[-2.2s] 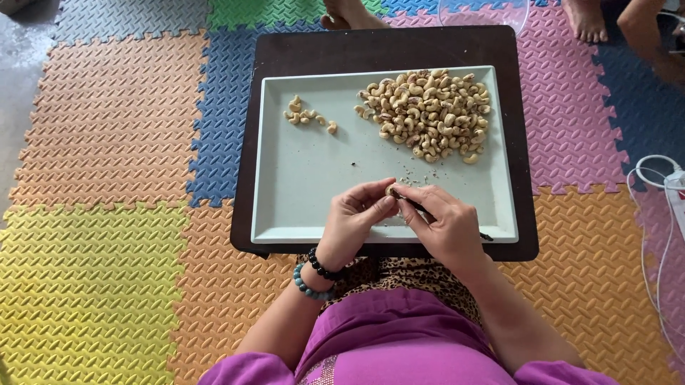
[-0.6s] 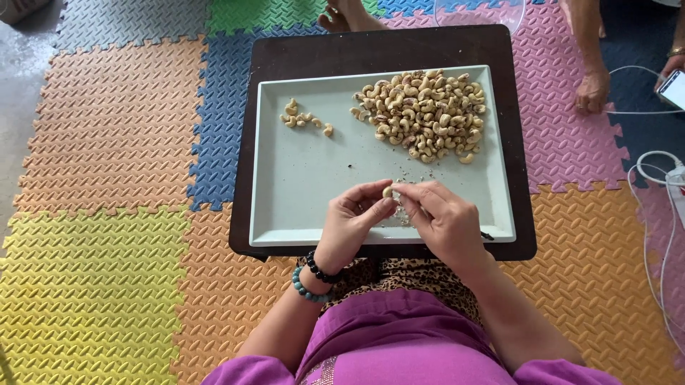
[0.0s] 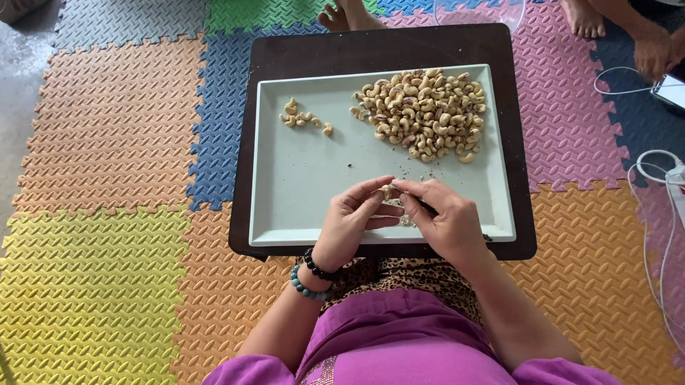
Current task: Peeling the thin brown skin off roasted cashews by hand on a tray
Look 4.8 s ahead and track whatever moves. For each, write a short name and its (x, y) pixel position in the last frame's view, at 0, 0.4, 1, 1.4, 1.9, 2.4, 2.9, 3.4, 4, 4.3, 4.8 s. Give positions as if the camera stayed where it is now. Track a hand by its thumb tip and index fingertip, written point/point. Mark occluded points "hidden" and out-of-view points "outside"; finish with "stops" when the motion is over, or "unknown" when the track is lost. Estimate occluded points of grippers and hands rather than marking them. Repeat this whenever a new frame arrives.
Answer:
small black-handled knife: (424, 205) (422, 207) (421, 206) (430, 201) (427, 206) (428, 206) (446, 210) (441, 209) (425, 206) stops
cashew nut: (387, 191) (386, 190) (386, 191) (386, 190) (388, 196) (391, 198) hidden hidden (307, 125) stops
cashew nut: (358, 112) (358, 112) (358, 112) (358, 112) (358, 112) (358, 112) (358, 112) (361, 112) (384, 193) (388, 194) (390, 195)
left hand: (380, 193)/(390, 178) (379, 192)/(389, 175) (382, 192)/(388, 178) (381, 189)/(390, 180) (382, 192)/(392, 184) (385, 196)/(394, 186) (335, 142)/(338, 131) (357, 111)/(361, 107) (386, 200)/(385, 179) stops
right hand: (401, 194)/(395, 184) (398, 197)/(393, 185) (400, 200)/(395, 188) (404, 200)/(396, 190) (402, 201)/(395, 193) (403, 203)/(396, 192) (421, 197)/(417, 191) (418, 199)/(415, 193) (399, 197)/(395, 183) stops

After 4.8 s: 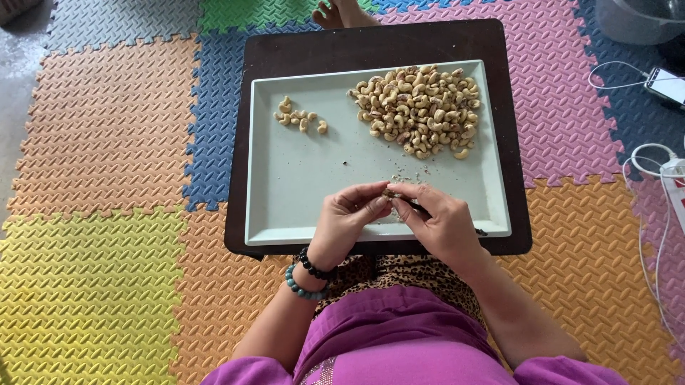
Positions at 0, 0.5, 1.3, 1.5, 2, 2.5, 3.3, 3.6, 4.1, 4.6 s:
small black-handled knife: (418, 207) (425, 201) (429, 205) (430, 205) (442, 203) (450, 198) (428, 207) stops
cashew nut: (387, 194) (385, 190) (388, 192) (391, 197) (326, 163) (268, 133) stops
cashew nut: hidden hidden hidden hidden hidden (374, 121) (389, 183) (386, 183) (392, 185) (391, 190)
left hand: (383, 199)/(384, 183) (382, 196)/(383, 179) (389, 201)/(384, 184) (394, 201)/(389, 185) (329, 129)/(331, 117) (373, 126)/(373, 119) (383, 191)/(384, 174) (383, 192)/(384, 175) (389, 197)/(387, 184) (388, 199)/(387, 197)
right hand: (393, 199)/(391, 185) (401, 193)/(397, 176) (406, 200)/(399, 189) (410, 196)/(404, 184) (418, 192)/(416, 183) (428, 184)/(424, 175) (403, 200)/(395, 183) (400, 197)/(398, 180) (400, 193)/(396, 178) (399, 199)/(395, 182)

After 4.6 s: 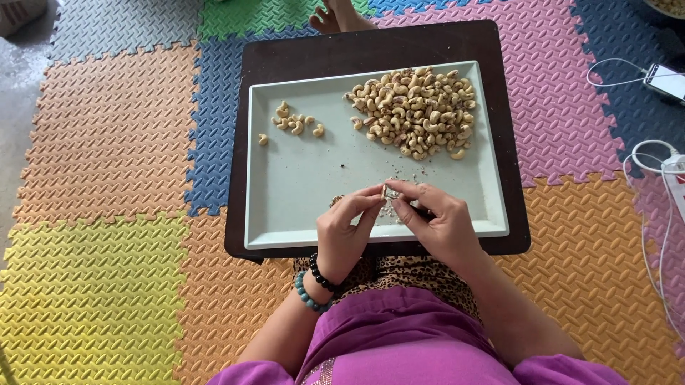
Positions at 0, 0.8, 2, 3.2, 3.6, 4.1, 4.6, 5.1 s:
left hand: (382, 201)/(380, 199) (381, 203)/(378, 201) (379, 197)/(377, 178) (382, 203)/(377, 183) stops

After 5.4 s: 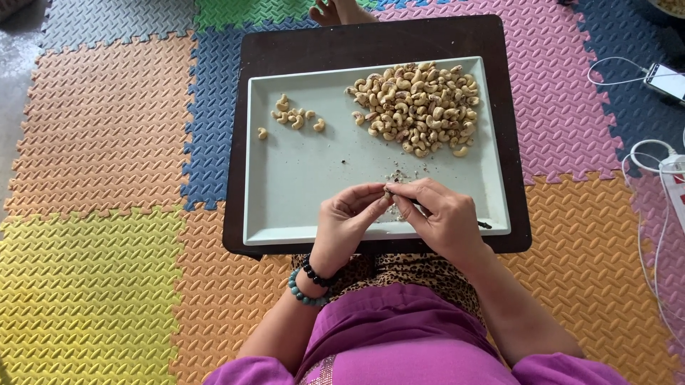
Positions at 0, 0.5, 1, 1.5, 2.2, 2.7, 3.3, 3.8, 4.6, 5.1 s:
left hand: (387, 203)/(384, 185) (388, 203)/(380, 179) (390, 208)/(381, 184) (391, 207)/(381, 180) (388, 205)/(372, 172) (388, 205)/(369, 173) (385, 197)/(381, 176) (389, 194)/(382, 178) (392, 200)/(389, 182) (390, 196)/(389, 178)
right hand: (394, 196)/(389, 189) (403, 193)/(397, 183) (402, 196)/(394, 191) (403, 199)/(393, 190) (400, 203)/(393, 192) (403, 196)/(396, 185) (402, 194)/(396, 182) (394, 193)/(390, 180) (400, 190)/(395, 184) (407, 188)/(404, 172)

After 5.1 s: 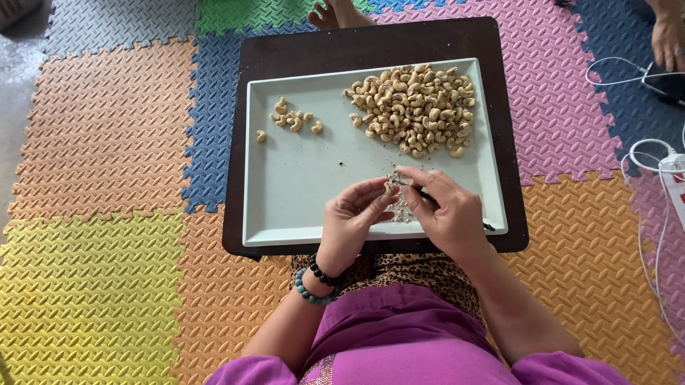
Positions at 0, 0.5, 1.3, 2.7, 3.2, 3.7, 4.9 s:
left hand: (388, 196)/(387, 179) (390, 199)/(386, 182) (390, 193)/(384, 179) (378, 186)/(379, 185) stops
right hand: (404, 188)/(401, 173) (402, 190)/(394, 182) (406, 183)/(401, 173) (391, 187)/(386, 176) (395, 184)/(389, 172) (391, 187)/(385, 178) (392, 190)/(388, 180)

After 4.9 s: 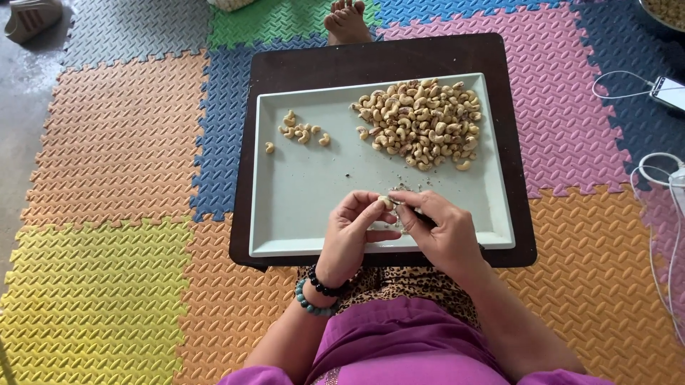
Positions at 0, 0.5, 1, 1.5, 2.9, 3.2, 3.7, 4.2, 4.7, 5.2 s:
small black-handled knife: (422, 217) (424, 220) (444, 214) (441, 207) (419, 218) (419, 216) stops
cashew nut: (385, 202) (383, 201) (353, 179) (325, 159) stops
cashew nut: (363, 133) (363, 133) (363, 133) (382, 156) (386, 201) stops
left hand: (379, 202)/(382, 200) (378, 202)/(380, 203) (335, 142)/(327, 122) (376, 159)/(379, 154) (383, 209)/(383, 187) (382, 208)/(384, 186) (379, 205)/(384, 185) (385, 209)/(389, 189) stops
right hand: (396, 206)/(392, 196) (398, 211)/(393, 202) (421, 200)/(417, 192) (420, 199)/(415, 184) (396, 211)/(390, 195) (396, 210)/(393, 199) stops

